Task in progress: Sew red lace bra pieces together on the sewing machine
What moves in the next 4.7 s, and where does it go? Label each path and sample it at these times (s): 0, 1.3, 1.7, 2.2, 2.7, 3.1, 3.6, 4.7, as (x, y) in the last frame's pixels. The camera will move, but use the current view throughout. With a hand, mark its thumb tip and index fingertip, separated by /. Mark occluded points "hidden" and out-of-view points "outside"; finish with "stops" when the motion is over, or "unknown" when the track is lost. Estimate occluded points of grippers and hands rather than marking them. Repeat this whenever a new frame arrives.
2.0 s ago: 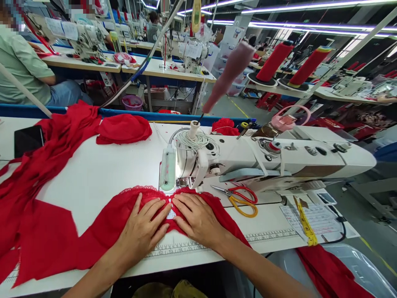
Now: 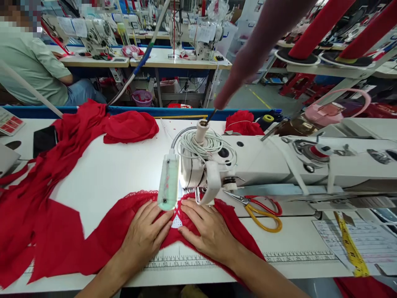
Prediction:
red lace bra: (172, 225) outside (111, 295) (30, 248) (113, 226) (139, 231) (110, 244) (137, 172)
left hand: (167, 220)/(174, 210) (123, 234)/(128, 238) (127, 248)/(136, 254) (75, 185)/(83, 178) (157, 194)/(155, 197) (175, 197)/(174, 201) (134, 185)/(135, 188) (160, 204)/(175, 203)
right hand: (183, 225)/(180, 207) (131, 259)/(133, 252) (139, 248)/(146, 251) (67, 201)/(85, 202) (147, 204)/(158, 213) (176, 210)/(179, 214) (172, 221)/(169, 219) (192, 195)/(181, 194)

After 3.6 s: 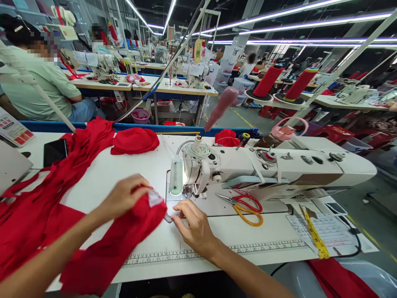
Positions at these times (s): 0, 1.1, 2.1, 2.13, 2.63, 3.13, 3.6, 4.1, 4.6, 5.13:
red lace bra: (127, 232) (146, 176) (147, 177) (147, 177) (148, 176) (148, 175) (148, 175) (148, 173) stops
left hand: (147, 184)/(146, 188) (165, 202)/(177, 202) (173, 203)/(178, 207) (173, 204)/(178, 208) (177, 204)/(180, 208) (176, 201)/(183, 196) (175, 203)/(184, 197) (178, 198)/(182, 196) (175, 197)/(181, 195) (170, 193)/(175, 194)
right hand: (177, 214)/(174, 213) (191, 196)/(182, 196) (194, 204)/(182, 200) (195, 204)/(182, 200) (196, 205)/(188, 199) (193, 203)/(187, 198) (194, 204)/(187, 198) (197, 202)/(195, 206) (205, 194)/(200, 197) (199, 195)/(201, 205)

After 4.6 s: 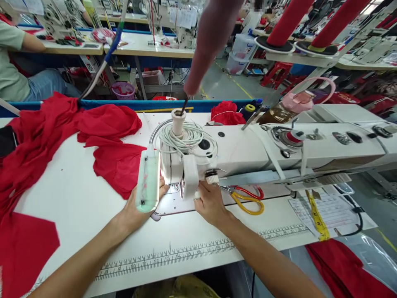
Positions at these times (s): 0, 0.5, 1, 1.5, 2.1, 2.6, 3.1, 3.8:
red lace bra: (121, 166) (118, 168) (115, 214) (160, 255) (167, 218) (167, 216) stops
left hand: (161, 193)/(169, 189) (154, 189)/(161, 189) (140, 251)/(141, 225) (102, 225)/(100, 203) (170, 240)/(172, 216) (168, 233)/(172, 212) (167, 227)/(172, 214) (175, 233)/(176, 210)
right hand: (196, 187)/(191, 190) (189, 190)/(192, 200) (132, 253)/(126, 251) (220, 221)/(222, 222) (186, 216)/(175, 212) (180, 208)/(169, 205) (172, 199)/(174, 200) (174, 198)/(175, 199)

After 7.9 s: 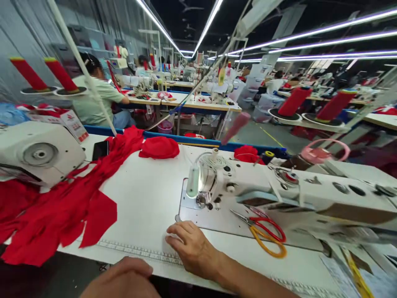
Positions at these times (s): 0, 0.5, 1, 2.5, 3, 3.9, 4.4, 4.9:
red lace cup piece: (159, 148) (159, 148) (156, 144) (151, 226) (154, 228) (154, 233) (140, 232) (143, 222)
right hand: (180, 241)/(167, 240) (172, 219)/(166, 224) unknown

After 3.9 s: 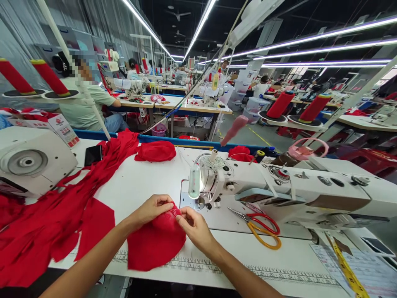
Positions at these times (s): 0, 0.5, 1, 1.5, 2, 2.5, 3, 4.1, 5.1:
red lace cup piece: (156, 238) (142, 239) (144, 229) (130, 227) (123, 253) (164, 262) (168, 263) (168, 260) (166, 246)
red lace cup piece: (156, 151) (156, 151) (153, 151) (141, 174) (156, 216) (170, 239) (171, 233) (167, 239) (166, 231)
left hand: (176, 204)/(171, 211) (157, 209)/(151, 217) (143, 218)/(143, 225) (130, 200)/(135, 204) (138, 220)/(139, 226) (165, 227)/(170, 233) (162, 240)/(166, 239) (167, 231)/(169, 238) (153, 223)/(154, 223)
right hand: (178, 216)/(176, 219) (155, 163)/(151, 162) (146, 156)/(150, 154) (137, 176)/(136, 178) (173, 217)/(174, 223) (182, 239)/(180, 231) (180, 242)/(174, 245) (175, 230)/(178, 238) (180, 224)/(183, 233)

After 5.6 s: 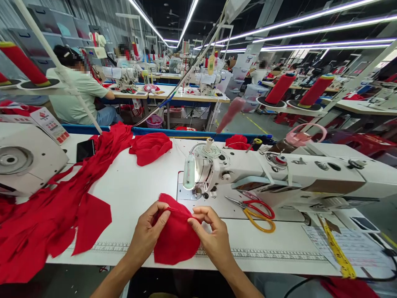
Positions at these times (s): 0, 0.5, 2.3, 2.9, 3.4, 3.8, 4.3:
red lace cup piece: (176, 238) (181, 236) (180, 236) (178, 238) (174, 244) (176, 245) (178, 246)
red lace cup piece: (176, 225) (181, 224) (181, 223) (180, 225) (174, 229) (176, 232) (179, 232)
scissors with red and yellow handles: (254, 211) (254, 211) hidden (239, 232) (206, 229) stops
left hand: (169, 210)/(169, 213) (174, 209)/(175, 214) (171, 210)/(172, 217) (168, 211)/(173, 216) (167, 214)/(171, 219) (171, 213)/(174, 221) (172, 214)/(176, 221)

